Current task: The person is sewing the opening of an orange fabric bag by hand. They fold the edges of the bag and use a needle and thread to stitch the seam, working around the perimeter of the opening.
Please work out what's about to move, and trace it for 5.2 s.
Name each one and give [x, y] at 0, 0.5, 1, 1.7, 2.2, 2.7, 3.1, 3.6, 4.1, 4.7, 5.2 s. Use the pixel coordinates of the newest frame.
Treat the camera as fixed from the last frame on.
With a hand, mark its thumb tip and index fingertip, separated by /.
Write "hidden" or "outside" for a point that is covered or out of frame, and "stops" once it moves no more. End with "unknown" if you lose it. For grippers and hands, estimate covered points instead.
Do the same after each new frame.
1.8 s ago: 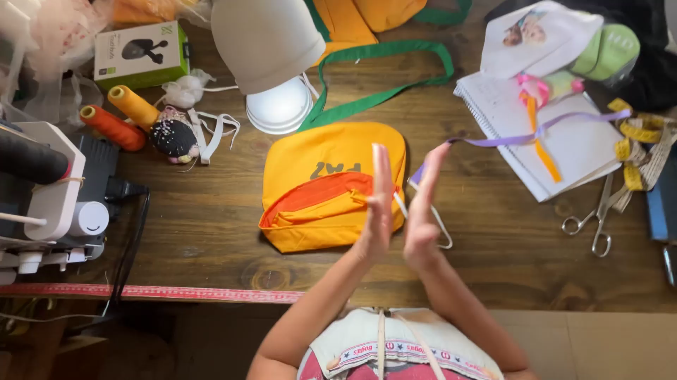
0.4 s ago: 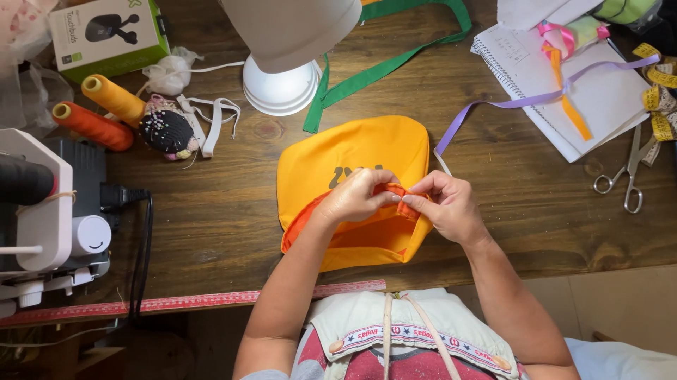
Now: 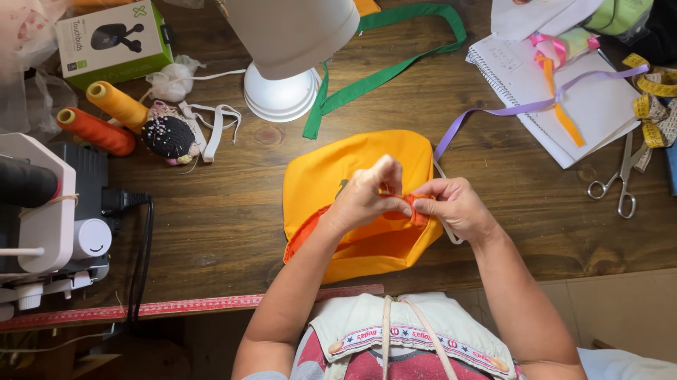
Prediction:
orange fabric bag: [362, 204] [365, 205] [365, 204] [367, 207] [372, 204] [375, 200] [377, 198] [382, 196] [379, 205] [370, 209] [366, 213]
white elastic strip: [452, 234] [454, 241] [446, 242] [447, 242] [452, 240] [447, 223] [455, 171] [457, 210] [459, 256] [456, 268] [450, 268]
left hand: [412, 214]/[399, 185] [400, 203]/[401, 200] [396, 203]/[399, 202] [407, 218]/[392, 198] [409, 199]/[408, 200] [403, 179]/[399, 183] [390, 180]/[385, 184] [371, 214]/[372, 178] [342, 161]/[355, 125] [411, 215]/[409, 213] [414, 237]/[409, 213]
right hand: [411, 206]/[410, 197] [410, 204]/[412, 201] [407, 200]/[410, 197] [412, 215]/[422, 209] [419, 209]/[432, 203] [416, 192]/[421, 187] [435, 198]/[435, 190] [440, 184]/[432, 179] [428, 215]/[425, 212] [411, 233]/[415, 228] [408, 229]/[406, 228]

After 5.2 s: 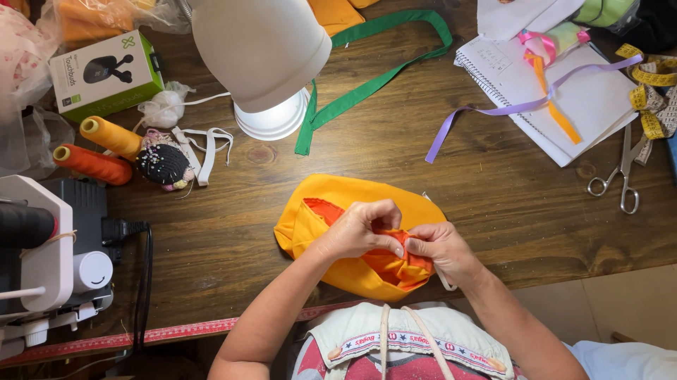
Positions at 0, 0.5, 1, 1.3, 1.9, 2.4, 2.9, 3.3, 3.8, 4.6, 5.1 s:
orange fabric bag: [358, 230] [365, 233] [368, 232] [371, 225] [370, 234] [371, 239] [374, 238] [378, 238] [379, 229] [387, 218] [386, 224]
left hand: [405, 254]/[399, 230] [395, 237]/[393, 231] [390, 229]/[385, 231] [401, 231]/[399, 233] [407, 255]/[402, 250] [391, 246]/[386, 236] [412, 246]/[405, 235] [400, 242]/[395, 236] [389, 224]/[387, 220] [388, 218]/[389, 215] [403, 239]/[400, 225]
right hand: [401, 243]/[399, 242] [406, 234]/[409, 234] [420, 243]/[429, 237] [421, 251]/[420, 217] [405, 262]/[401, 241] [407, 240]/[407, 243] [411, 250]/[407, 242] [413, 236]/[412, 233] [421, 241]/[430, 240] [404, 225]/[402, 224] [399, 238]/[395, 227]

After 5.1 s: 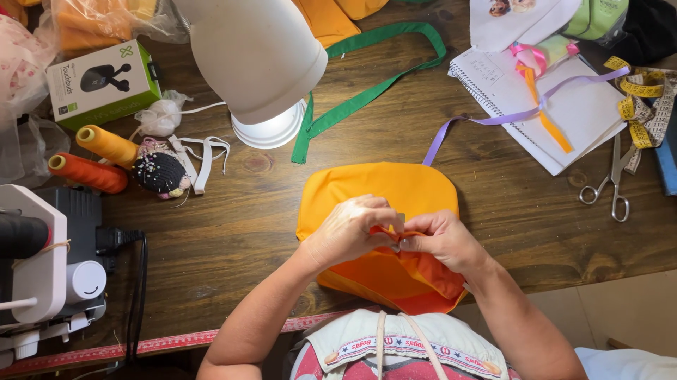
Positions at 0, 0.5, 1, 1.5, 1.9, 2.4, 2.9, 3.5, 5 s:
orange fabric bag: [382, 232] [387, 231] [388, 231] [395, 231] [400, 229] [400, 228] [381, 196] [392, 184] [389, 190]
white elastic strip: hidden hidden [467, 293] [477, 287] [471, 284] [465, 281] hidden hidden [422, 277]
left hand: [399, 247]/[395, 233] [388, 236]/[385, 229] [398, 228]/[386, 200] [400, 231]/[400, 227] [399, 217]/[381, 194] [392, 212]/[392, 211] [364, 177]/[356, 180] [338, 160]/[332, 159] [320, 205]/[338, 186]
right hand: [395, 246]/[391, 235] [407, 239]/[408, 233] [400, 229]/[399, 220] [404, 237]/[404, 225] [406, 214]/[404, 205] [397, 214]/[396, 206] [424, 222]/[433, 219] [455, 201]/[461, 208] [426, 168]/[429, 163]

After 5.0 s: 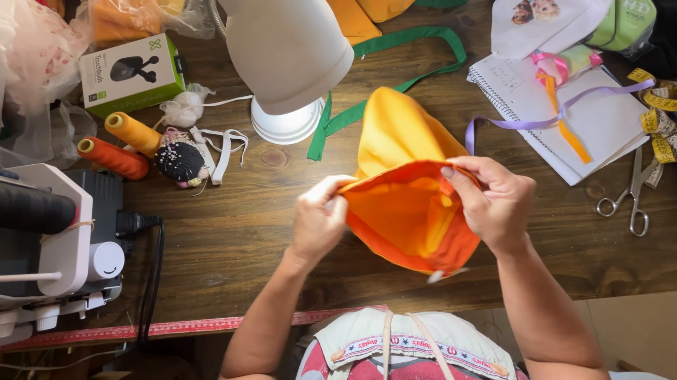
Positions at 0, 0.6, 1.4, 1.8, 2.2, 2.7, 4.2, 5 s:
orange fabric bag: [408, 188] [377, 222] [373, 226] [382, 225] [384, 225] [385, 225] [388, 220] [388, 198]
white elastic strip: [438, 275] [375, 301] [370, 304] [381, 304] [383, 303] [379, 304] [366, 300] [372, 266]
left hand: [339, 200]/[358, 182] [388, 209]/[381, 195] [390, 234]/[376, 196] [380, 224]/[374, 217] [387, 223]/[382, 216] [374, 223]/[368, 217] [376, 206]/[374, 208] [347, 161]/[345, 165]
right hand: [447, 168]/[450, 163] [410, 202]/[414, 196] [392, 225]/[391, 223] [395, 222]/[394, 220] [389, 230]/[386, 212] [392, 223]/[392, 219] [384, 216]/[391, 214] [440, 215]/[446, 217]

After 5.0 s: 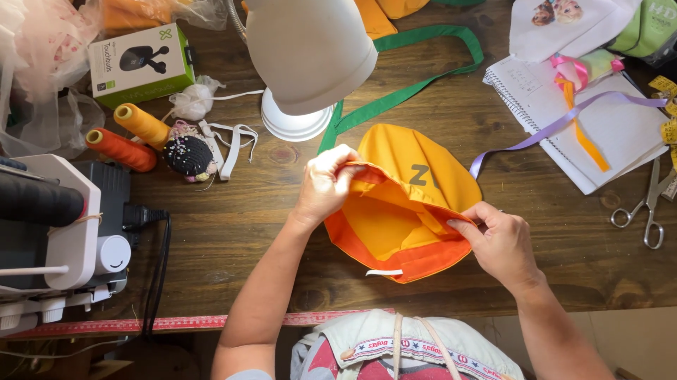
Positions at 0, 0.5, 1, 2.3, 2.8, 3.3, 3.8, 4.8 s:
orange fabric bag: [402, 203] [398, 187] [397, 182] [395, 193] [383, 200] [380, 200] [382, 194] [387, 196]
white elastic strip: [384, 272] [386, 255] [396, 251] [319, 210] [328, 215] [321, 214] [328, 215] [323, 206]
left hand: [362, 164]/[359, 168] [352, 147]/[352, 149] [337, 151]/[341, 146] [338, 207]/[311, 196] [341, 222]/[322, 211] [335, 231]/[323, 215] [332, 231]/[329, 218] [328, 216]/[319, 209]
right hand: [454, 221]/[461, 224] [448, 197]/[457, 198] [453, 190]/[465, 194] [307, 229]/[305, 226] [177, 153]/[169, 151] [179, 152]/[183, 151] [354, 233]/[350, 233] [406, 273]/[406, 274]

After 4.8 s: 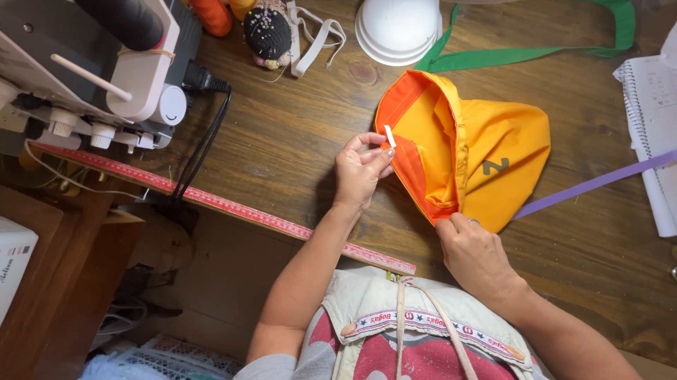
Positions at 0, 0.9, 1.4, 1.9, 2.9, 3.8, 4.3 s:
orange fabric bag: [463, 151] [460, 155] [463, 162] [473, 157] [472, 157] [477, 155] [477, 163]
white elastic strip: [389, 137] [382, 131] [389, 132] [397, 138] [400, 141] [413, 141] [411, 152]
left hand: [391, 149]/[383, 139] [387, 177]/[390, 176] [398, 170]/[378, 156] [407, 164]/[396, 145] [401, 158]/[398, 150] [412, 158]/[408, 147] [417, 168]/[405, 150]
right hand: [446, 234]/[446, 235] [531, 135]/[496, 130] [504, 180]/[502, 154] [419, 138]/[426, 144] [415, 148]/[423, 151] [415, 148]/[423, 149] [401, 139]/[409, 136]

